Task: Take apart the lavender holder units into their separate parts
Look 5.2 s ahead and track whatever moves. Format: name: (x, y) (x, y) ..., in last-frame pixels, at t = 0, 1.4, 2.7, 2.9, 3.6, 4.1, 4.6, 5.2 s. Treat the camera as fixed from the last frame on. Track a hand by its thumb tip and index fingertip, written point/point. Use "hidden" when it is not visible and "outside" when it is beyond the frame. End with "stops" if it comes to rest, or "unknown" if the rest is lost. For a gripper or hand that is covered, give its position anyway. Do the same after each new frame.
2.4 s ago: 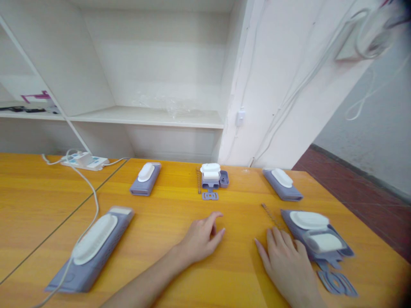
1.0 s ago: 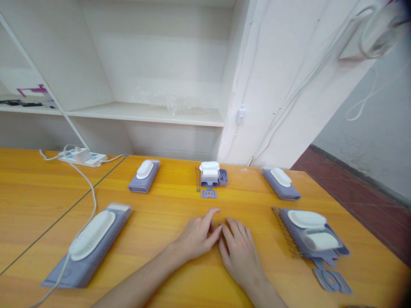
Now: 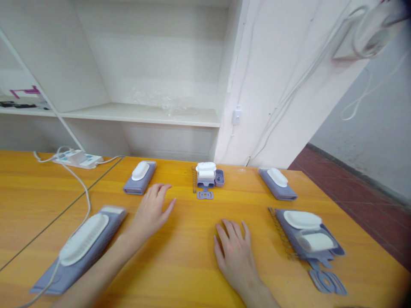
lavender holder body: (89, 242) (154, 244) (202, 233) (197, 234) (192, 224) (196, 230) (195, 222) (195, 226)
white oval brush pad: (84, 239) (149, 239) (201, 226) (197, 228) (192, 222) (196, 227) (194, 217) (194, 220)
clear plastic cap: (112, 209) (182, 235) (223, 238) (225, 244) (225, 227) (223, 229) stops
white roller: (111, 210) (180, 235) (220, 238) (216, 241) (210, 226) (214, 234) (213, 228) (215, 233)
lavender end cap: (55, 281) (125, 244) hidden hidden (168, 205) (173, 207) hidden hidden
left hand: (173, 200)/(172, 188) (178, 261)/(186, 242) (208, 257)/(206, 219) (203, 256)/(202, 221) (195, 240)/(195, 215) (197, 247)/(198, 219) (195, 243)/(195, 204) (196, 248)/(193, 211)
right hand: (219, 238)/(215, 228) (217, 240)/(213, 229) (214, 253)/(214, 219) (218, 260)/(216, 222) (214, 246)/(224, 212) (205, 251)/(214, 220) (205, 244)/(213, 221) (206, 248)/(218, 229)

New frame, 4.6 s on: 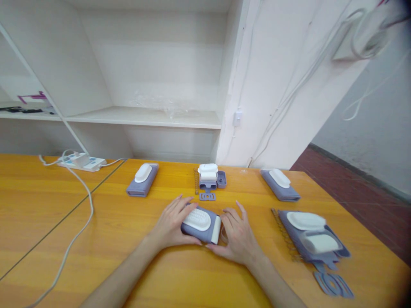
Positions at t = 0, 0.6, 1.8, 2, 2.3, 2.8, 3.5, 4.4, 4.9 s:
white roller: (216, 230) (218, 235) (217, 235) (217, 235) (217, 236) (219, 224) (228, 225) (238, 220) (238, 220)
left hand: (199, 245)/(197, 206) (199, 250)/(196, 213) (199, 249)/(196, 213) (199, 249)/(195, 214) (198, 247)/(195, 213) (200, 240)/(195, 210) (200, 238)/(195, 209) (200, 245)/(196, 215) (207, 243)/(197, 215)
right hand: (208, 246)/(216, 223) (210, 250)/(220, 231) (206, 248)/(218, 230) (205, 248)/(217, 230) (206, 247)/(219, 229) (215, 229)/(220, 218) (232, 217)/(231, 209) (211, 244)/(213, 216) (203, 252)/(212, 214)

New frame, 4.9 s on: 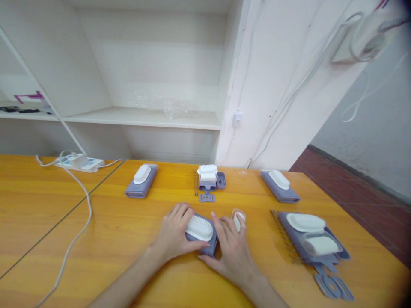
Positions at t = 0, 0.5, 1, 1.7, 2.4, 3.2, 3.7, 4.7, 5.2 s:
lavender holder body: (199, 234) (201, 236) (202, 236) (200, 233) (199, 237) (200, 238) (200, 239) (199, 244) (198, 229)
white oval brush pad: (198, 228) (201, 228) (201, 227) (199, 225) (195, 224) (197, 226) (196, 228) (197, 228) (177, 201)
lavender end cap: hidden hidden (177, 212) (184, 209) (179, 208) (172, 220) (171, 221) (170, 219) (178, 221)
left hand: (207, 245)/(196, 217) (209, 234)/(198, 216) (206, 230)/(202, 218) (208, 234)/(193, 207) (201, 225)/(194, 215) (203, 224)/(202, 221) (204, 227)/(204, 223) (203, 227)/(199, 225) (184, 197)/(177, 201)
right hand: (203, 254)/(211, 215) (200, 254)/(210, 217) (200, 253)/(208, 216) (197, 251)/(208, 216) (196, 255)/(204, 220) (200, 256)/(207, 220) (201, 258)/(207, 220) (198, 266)/(203, 225) (203, 250)/(210, 215)

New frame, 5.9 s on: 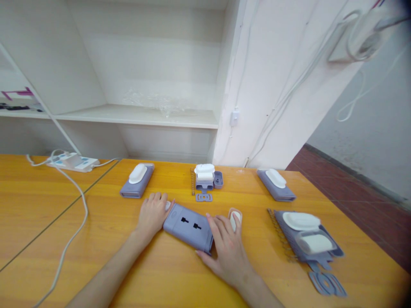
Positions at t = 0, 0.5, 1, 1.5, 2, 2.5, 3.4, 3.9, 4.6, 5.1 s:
lavender holder body: (194, 228) (195, 228) (197, 224) (199, 224) (198, 224) (198, 224) (200, 223) (201, 222) (218, 221) (200, 247)
white oval brush pad: (166, 205) (162, 208) (155, 212) stops
lavender end cap: (171, 218) (172, 218) (176, 216) hidden hidden hidden hidden hidden (196, 236) (197, 289)
left hand: (172, 200)/(166, 203) (172, 200)/(167, 203) (182, 218)/(183, 207) (188, 228)/(190, 208) (190, 229)/(189, 208) (190, 228)/(189, 209) (195, 235)/(194, 210) (197, 240)/(196, 209) (213, 243)/(205, 213) (200, 220)/(199, 212)
right hand: (201, 250)/(206, 217) (202, 249)/(207, 216) (208, 243)/(209, 214) (213, 236)/(216, 211) (229, 219)/(234, 206) (228, 218)/(233, 206) (227, 218)/(233, 206) (231, 221)/(233, 206) (223, 232)/(237, 211) (206, 245)/(211, 217)

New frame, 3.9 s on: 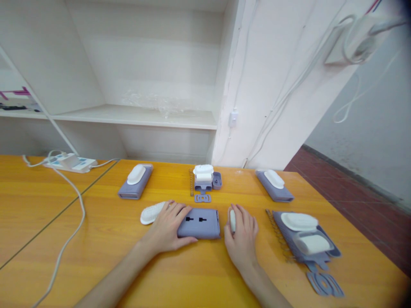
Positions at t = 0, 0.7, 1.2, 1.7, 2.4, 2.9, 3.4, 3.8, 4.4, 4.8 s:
lavender holder body: (199, 223) (216, 222) (198, 248) (190, 221) (190, 225) (190, 225) (190, 224) (189, 223) (193, 226) (189, 226)
lavender end cap: hidden (195, 238) (195, 291) (199, 249) (199, 253) (198, 254) (200, 254) (198, 255) stops
left hand: (195, 241)/(194, 210) (211, 244)/(203, 214) (199, 221)/(198, 213) (178, 204)/(179, 199) (179, 209)/(177, 201) (179, 209)/(176, 200) (179, 208)/(177, 203) (177, 207)/(176, 203) (182, 207)/(182, 202) (176, 209)/(177, 203)
right hand: (230, 222)/(231, 207) (221, 232)/(235, 212) (205, 246)/(209, 218) (200, 251)/(204, 215) (197, 258)/(199, 243) (196, 260)/(198, 244) (198, 257)/(200, 246) (197, 255)/(198, 248) (198, 262)/(198, 242) (196, 259)/(198, 248)

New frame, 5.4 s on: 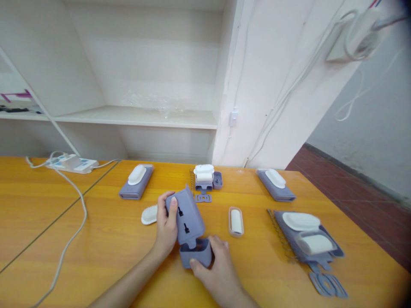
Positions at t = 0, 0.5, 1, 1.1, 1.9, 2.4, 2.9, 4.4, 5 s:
lavender holder body: (186, 215) (167, 196) (148, 189) (167, 206) (187, 229) (185, 232) stops
lavender end cap: (196, 255) (197, 250) (215, 233) (219, 230) (218, 228) (216, 229) (217, 230) (215, 238) (215, 241)
lavender slotted plate: hidden hidden (224, 183) (231, 184) (226, 195) (208, 198) (214, 210) (224, 215) (228, 242)
metal coil spring: hidden (190, 232) (219, 207) (224, 203) (221, 210) (211, 217) (214, 224) (205, 213) (212, 219)
left hand: (174, 199)/(174, 194) (148, 187)/(149, 184) (140, 175)/(138, 175) (169, 186)/(166, 184) (191, 205)/(188, 203) (202, 223)/(205, 213) (214, 227)/(216, 222) (199, 214)/(203, 210) (195, 209)/(198, 208)
right hand: (196, 259)/(199, 253) (198, 259)/(199, 248) (211, 238)/(214, 228) (213, 236)/(218, 226) (212, 235)/(217, 223) (209, 235)/(214, 222) (211, 234)/(215, 219) (212, 241)/(228, 218) (233, 231)/(234, 214)

